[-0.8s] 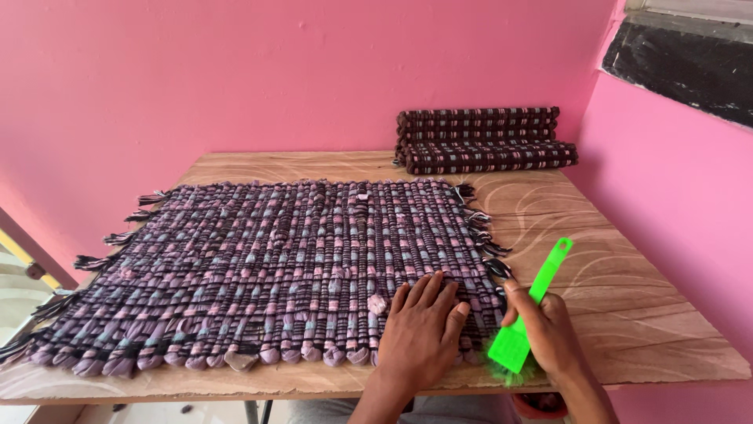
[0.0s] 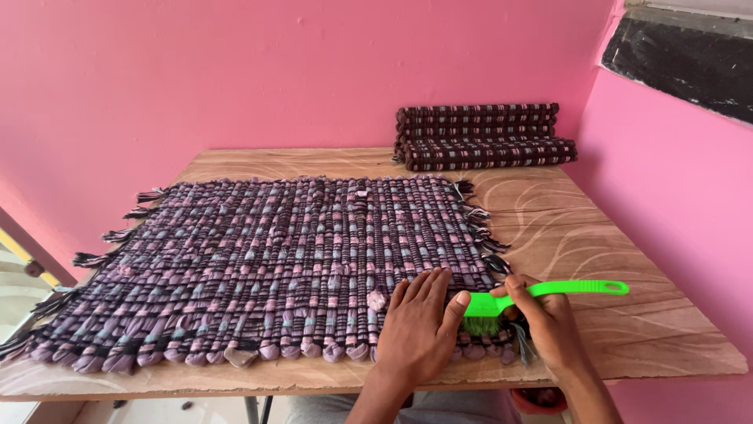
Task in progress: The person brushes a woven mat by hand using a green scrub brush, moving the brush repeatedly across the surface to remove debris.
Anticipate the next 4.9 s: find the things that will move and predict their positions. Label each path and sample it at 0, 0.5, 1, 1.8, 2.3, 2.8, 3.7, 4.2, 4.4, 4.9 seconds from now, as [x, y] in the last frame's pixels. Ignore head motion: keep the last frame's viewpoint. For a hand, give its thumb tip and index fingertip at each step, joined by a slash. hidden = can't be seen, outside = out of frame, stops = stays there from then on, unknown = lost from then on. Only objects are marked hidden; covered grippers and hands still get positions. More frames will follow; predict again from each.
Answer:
green scrub brush: [537, 291] [532, 290] [531, 287] [558, 288] [560, 252] [511, 205] [515, 218] [525, 215] [513, 218] [530, 242]
left hand: [462, 295]/[441, 269] [463, 297]/[444, 272] [466, 298]/[444, 275] [471, 306]/[445, 276] [471, 306]/[452, 265] [477, 286]/[447, 255] [471, 283]/[449, 248] stops
right hand: [513, 282]/[495, 297] [497, 285]/[492, 295] [508, 281]/[492, 300] [552, 273]/[537, 285] [536, 241]/[530, 238] [493, 199]/[487, 194] [501, 213]/[490, 226] [504, 206]/[498, 212] [488, 212]/[481, 221] [504, 238]/[496, 249]

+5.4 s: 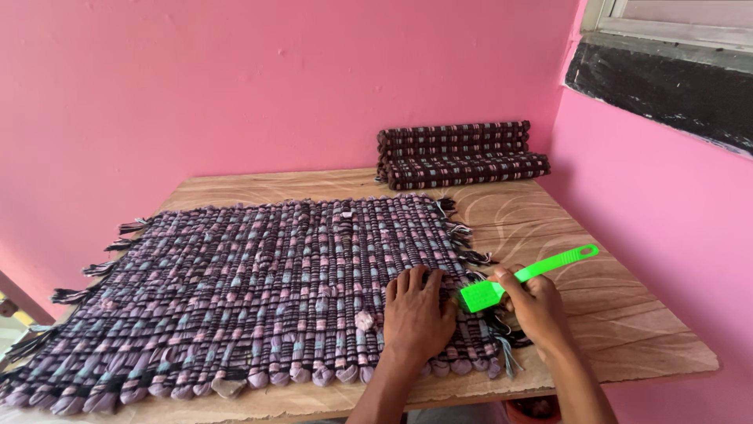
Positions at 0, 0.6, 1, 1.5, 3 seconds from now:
green scrub brush: [525, 274] [537, 291] [538, 297] [538, 309] [613, 324]
left hand: [453, 299]/[437, 268] [454, 304]/[438, 272] [457, 329]/[447, 291] [454, 325]/[446, 291] [481, 317]/[485, 295]
right hand: [499, 272]/[490, 284] [514, 286]/[501, 298] [511, 290]/[496, 296] [514, 309]/[500, 323] [613, 316]/[591, 310]

